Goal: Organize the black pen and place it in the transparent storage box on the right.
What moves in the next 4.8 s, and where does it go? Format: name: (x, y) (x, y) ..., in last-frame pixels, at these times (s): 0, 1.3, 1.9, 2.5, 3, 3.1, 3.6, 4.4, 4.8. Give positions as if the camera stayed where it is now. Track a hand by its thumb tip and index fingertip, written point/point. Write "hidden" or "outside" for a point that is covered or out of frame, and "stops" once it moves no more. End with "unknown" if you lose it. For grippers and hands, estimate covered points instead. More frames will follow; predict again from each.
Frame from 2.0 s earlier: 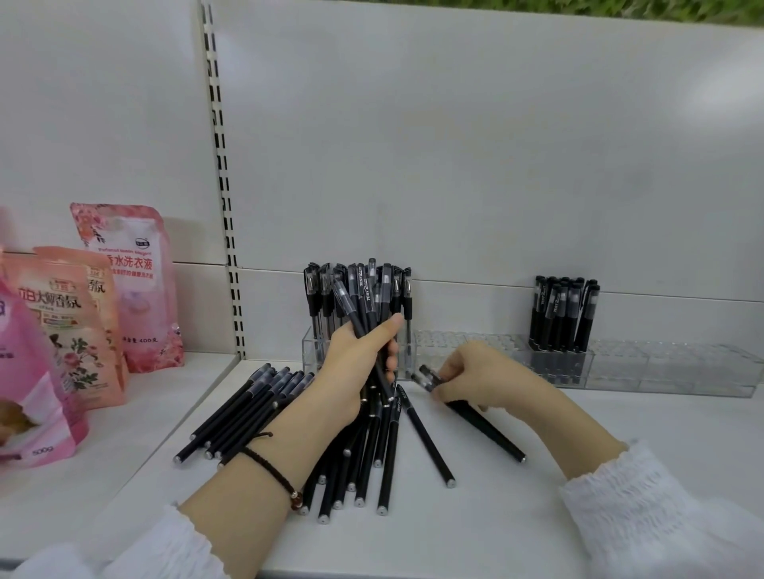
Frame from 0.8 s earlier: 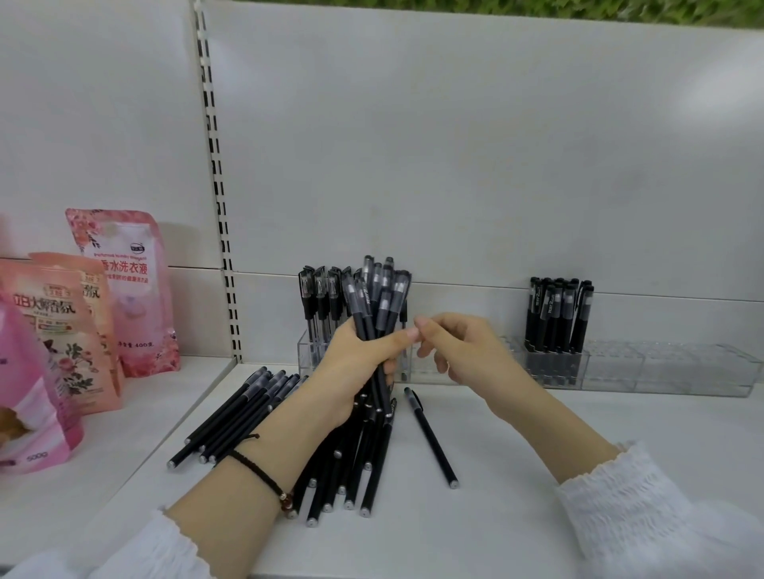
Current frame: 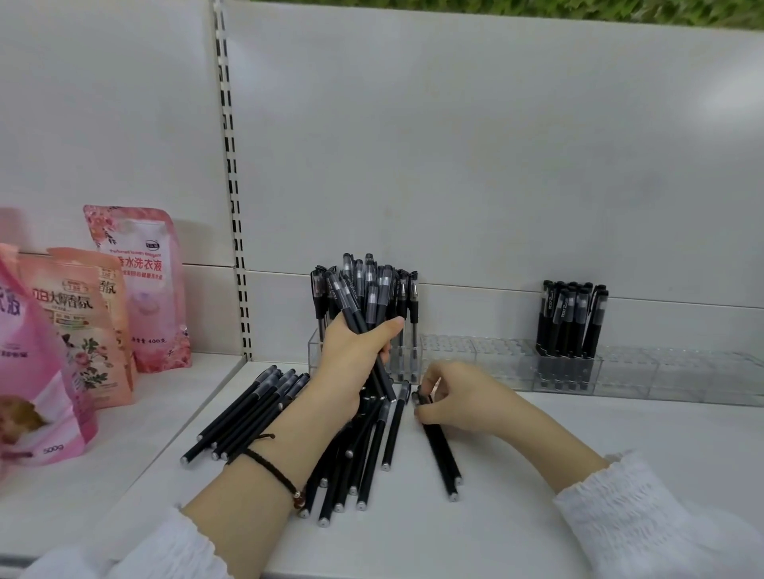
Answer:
bunch of black pens: (369, 327) (417, 354) (426, 363) (425, 364) (463, 344) (494, 340) (557, 355) (530, 353) (534, 355)
pair of black pens: (439, 446) (456, 330) (452, 366) hidden hidden hidden hidden hidden hidden
black pen: hidden hidden hidden hidden hidden hidden hidden (670, 293) (618, 315)
left hand: (400, 317)/(381, 324) (453, 342)/(463, 339) (466, 378)/(460, 356) (462, 376)/(460, 367) (495, 350)/(475, 339) (526, 346)/(503, 334) (594, 352)/(579, 342) (560, 359)/(550, 344) (561, 361)/(551, 347)
right hand: (412, 412)/(421, 396) (452, 300)/(453, 308) (447, 328)/(451, 343) (446, 334)/(449, 347) (531, 366)/(522, 348) (548, 365)/(546, 356) (611, 311)/(600, 320) (692, 279)/(686, 279) (629, 305)/(627, 311)

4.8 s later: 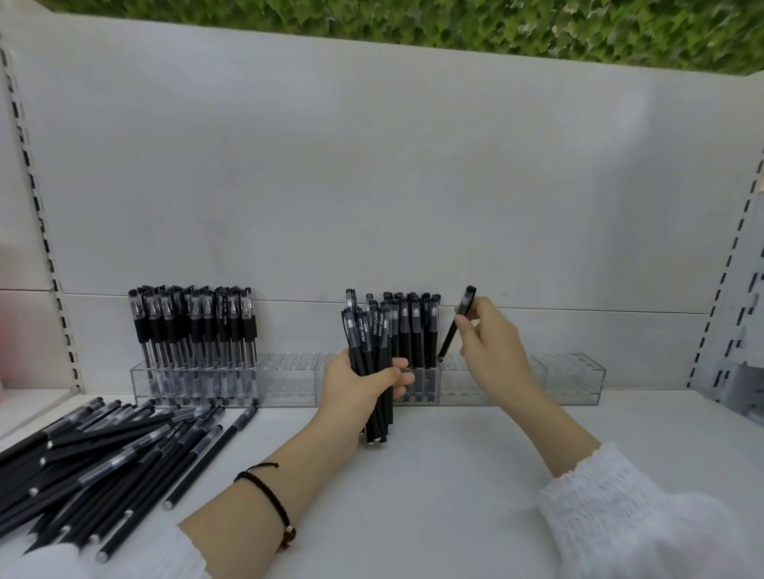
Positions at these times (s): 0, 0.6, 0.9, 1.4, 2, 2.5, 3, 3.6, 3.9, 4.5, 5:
bunch of black pens: (372, 368) (381, 373) (385, 376) (380, 378) (394, 384) (387, 384) stops
black pen: hidden hidden (416, 354) (471, 311) (457, 327) (449, 333) (452, 332) hidden hidden hidden hidden
black pen: hidden hidden hidden hidden hidden hidden (408, 378) (454, 324) (449, 334) hidden hidden
black pen: hidden hidden hidden hidden hidden hidden hidden hidden hidden (435, 333) (471, 316)
left hand: (395, 373)/(391, 359) (411, 370)/(409, 361) (413, 372)/(413, 359) (411, 372)/(407, 364) (428, 381)/(425, 371) (419, 373)/(418, 371) (419, 372)/(417, 361) (419, 377)/(423, 369) (418, 376)/(421, 370) stops
right hand: (461, 313)/(459, 319) (451, 314)/(451, 323) (411, 327)/(428, 352) (473, 290)/(475, 304) (446, 314)/(460, 338) (452, 314)/(463, 340) (404, 352)/(412, 363) (450, 310)/(454, 319) (436, 327)/(451, 337) (439, 306)/(436, 323) (473, 302)/(474, 317)

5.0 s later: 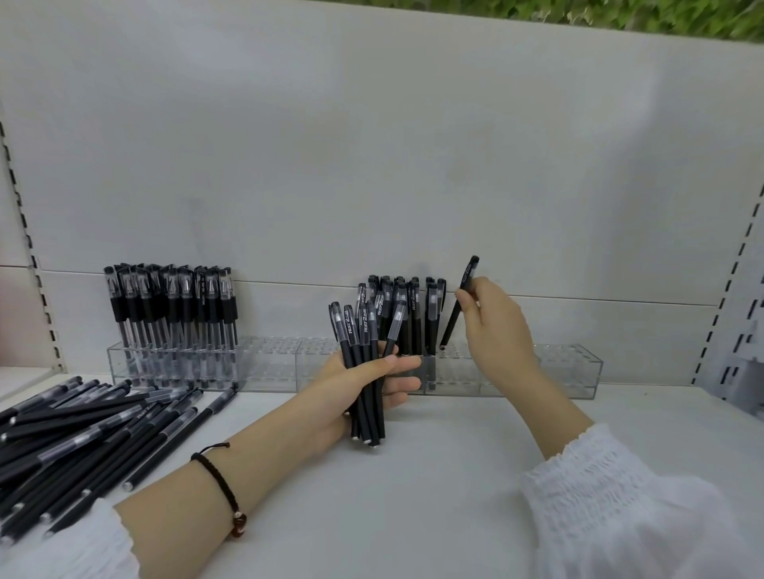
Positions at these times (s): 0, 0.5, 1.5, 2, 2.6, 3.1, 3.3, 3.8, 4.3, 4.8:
bunch of black pens: (364, 371) (367, 373) (369, 370) (370, 373) (376, 380) (379, 378) (378, 376) (370, 379) (370, 378) (366, 372)
black pen: (460, 302) (447, 314) (443, 322) hidden hidden hidden hidden hidden hidden hidden
black pen: hidden hidden (463, 305) (457, 297) (441, 326) hidden hidden hidden hidden hidden
black pen: hidden hidden hidden hidden hidden (399, 349) (401, 342) (471, 294) (449, 328) (452, 326)
left hand: (400, 357)/(402, 351) (402, 358)/(405, 355) (402, 353)/(412, 353) (406, 357)/(413, 360) (406, 364)/(421, 357) (406, 362)/(425, 349) (402, 357)/(420, 346) (399, 358)/(415, 355) (403, 355)/(405, 354) (395, 344)/(407, 337)
right hand: (462, 287)/(463, 303) (446, 301)/(458, 322) (469, 270)/(467, 279) (463, 272)/(466, 274) (435, 300)/(437, 325) (401, 319)/(404, 325) (409, 310)/(409, 320) (480, 267)/(479, 261) (443, 305)/(452, 307) (393, 321)/(397, 330)

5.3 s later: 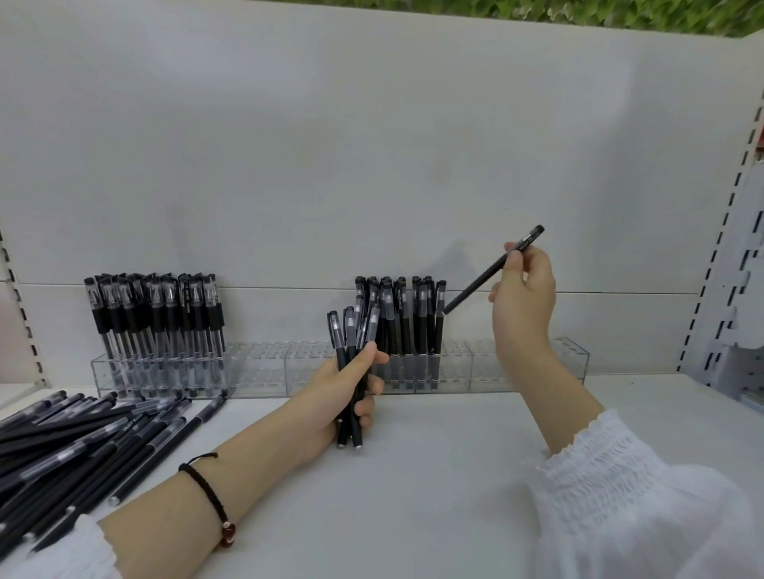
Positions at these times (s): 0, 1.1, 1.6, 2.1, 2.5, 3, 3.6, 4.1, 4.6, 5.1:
black pen: (494, 270) (446, 321) hidden hidden hidden hidden hidden hidden hidden hidden
black pen: hidden hidden (377, 357) (477, 285) (461, 297) (450, 320) (452, 313) (445, 322) hidden hidden
black pen: hidden hidden hidden (369, 368) (369, 368) (371, 370) (374, 367) (375, 368) (373, 359) (460, 292)
left hand: (374, 340)/(388, 357) (378, 344)/(388, 363) (383, 344)/(387, 348) (382, 343)/(392, 357) (382, 345)/(392, 358) (384, 352)/(384, 362) (385, 350)/(390, 358) (385, 350)/(390, 360) (381, 338)/(392, 346) (379, 346)/(392, 358)
right hand: (517, 253)/(504, 245) (451, 312)/(451, 299) (378, 320)/(392, 339) (487, 254)/(482, 265) (469, 268)/(464, 278) (450, 299)/(450, 302) (453, 281)/(461, 303) (444, 312)/(453, 295) (381, 317)/(386, 334) (473, 259)/(466, 260)

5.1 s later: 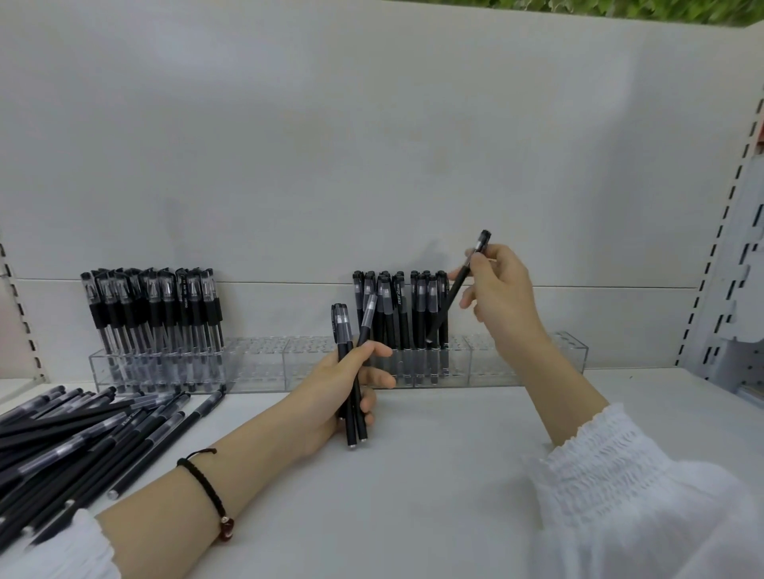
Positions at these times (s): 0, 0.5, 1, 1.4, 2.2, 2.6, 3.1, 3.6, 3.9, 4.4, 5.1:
black pen: (458, 286) (459, 295) (448, 325) (448, 325) (448, 325) (448, 325) hidden hidden hidden hidden hidden
black pen: (361, 346) (361, 347) (365, 347) (374, 345) (493, 260) (471, 293) (462, 311) (458, 312) (459, 312) (459, 312) hidden
black pen: hidden hidden hidden hidden hidden hidden hidden (373, 365) (374, 361) (482, 280) (464, 315)
left hand: (377, 341)/(391, 353) (377, 344)/(391, 354) (380, 343)/(376, 356) (385, 338)/(402, 346) (377, 328)/(398, 362) (376, 333)/(393, 363) (375, 352)/(373, 359) (374, 337)/(387, 351) (378, 336)/(381, 350) (366, 338)/(383, 348) (366, 336)/(381, 355)
right hand: (472, 253)/(465, 255) (462, 264)/(460, 264) (444, 326)/(452, 336) (418, 291)/(424, 318) (504, 235)/(505, 240) (475, 268)/(477, 271) (462, 301)/(464, 306) (461, 271)/(454, 275) (381, 308)/(394, 339) (502, 245)/(490, 261) (482, 282)/(483, 300)

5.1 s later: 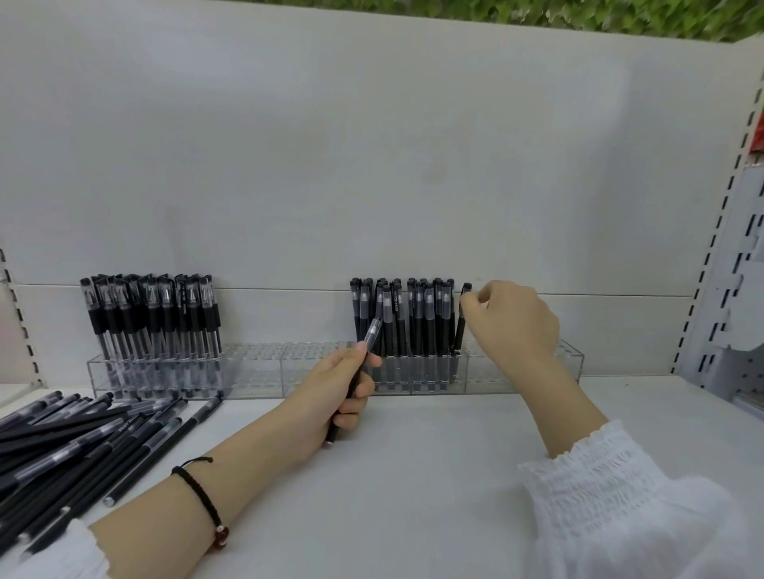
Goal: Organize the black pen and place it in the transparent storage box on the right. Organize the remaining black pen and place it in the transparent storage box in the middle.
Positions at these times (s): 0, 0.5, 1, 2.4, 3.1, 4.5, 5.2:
black pen: (353, 382) (370, 378) (476, 298) (464, 323) stops
black pen: hidden hidden (163, 448) (163, 448) (240, 434) (95, 358) (105, 358)
pair of black pens: hidden hidden hidden hidden (177, 482) (208, 467) (250, 424)
left hand: (364, 342)/(378, 362) (378, 349)/(391, 365) (393, 396)/(379, 386) (155, 406)/(153, 403) (137, 368)/(140, 374) (114, 337)/(132, 348) (122, 345)/(135, 350)
right hand: (478, 290)/(480, 307) (381, 318)/(384, 338) (488, 259)/(486, 266) (238, 414)/(242, 378) (210, 415)/(231, 413) (147, 437)/(184, 405) (181, 401)/(193, 399)

